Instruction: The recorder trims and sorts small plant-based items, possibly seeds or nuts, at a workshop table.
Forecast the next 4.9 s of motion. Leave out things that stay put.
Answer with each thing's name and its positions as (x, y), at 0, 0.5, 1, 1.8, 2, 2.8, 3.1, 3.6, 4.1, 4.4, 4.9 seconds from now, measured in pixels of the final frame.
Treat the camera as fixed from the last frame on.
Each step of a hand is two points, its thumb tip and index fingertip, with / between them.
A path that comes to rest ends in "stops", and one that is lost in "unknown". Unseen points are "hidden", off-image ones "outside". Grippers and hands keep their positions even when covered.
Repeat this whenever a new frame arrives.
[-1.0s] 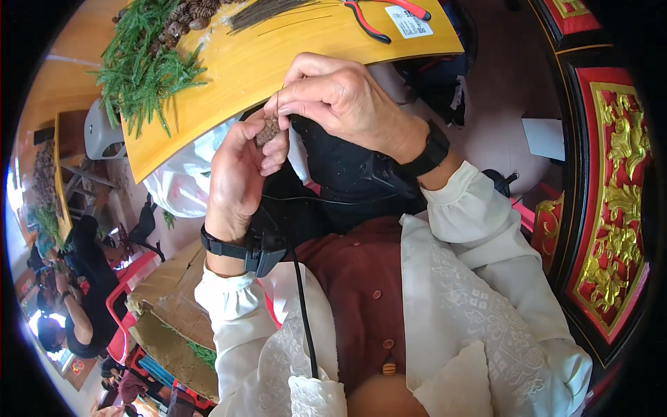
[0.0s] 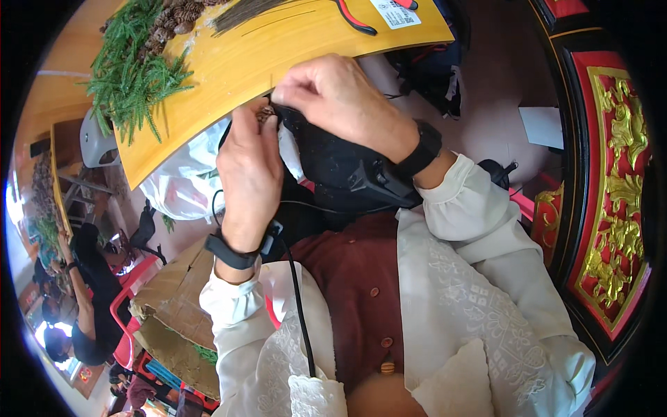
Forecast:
small brown pine cone with wire: (265, 114) (238, 118) (226, 118) (195, 158) (199, 162) (205, 157) (213, 146) (236, 168) (260, 191) (249, 118) (250, 129)
green conifer sprig: hidden hidden hidden hidden hidden (67, 105) (87, 73) (184, 108) (215, 153) (202, 128) (227, 118)
left hand: (267, 117)/(261, 104) (222, 110)/(253, 115) (233, 120)/(233, 116) (110, 104)/(110, 103) (120, 87)/(115, 94) (39, 120)/(43, 105) (60, 94)/(69, 72) (150, 115)/(159, 85) (181, 135)/(170, 108) (179, 135)/(173, 118) (193, 129)/(194, 109)
right hand: (288, 93)/(282, 88) (258, 94)/(243, 88) (239, 96)/(233, 86) (195, 127)/(195, 130) (194, 135)/(197, 135) (200, 131)/(201, 135) (208, 115)/(210, 118) (228, 137)/(225, 135) (241, 154)/(238, 163) (248, 87)/(237, 95) (249, 106)/(249, 103)

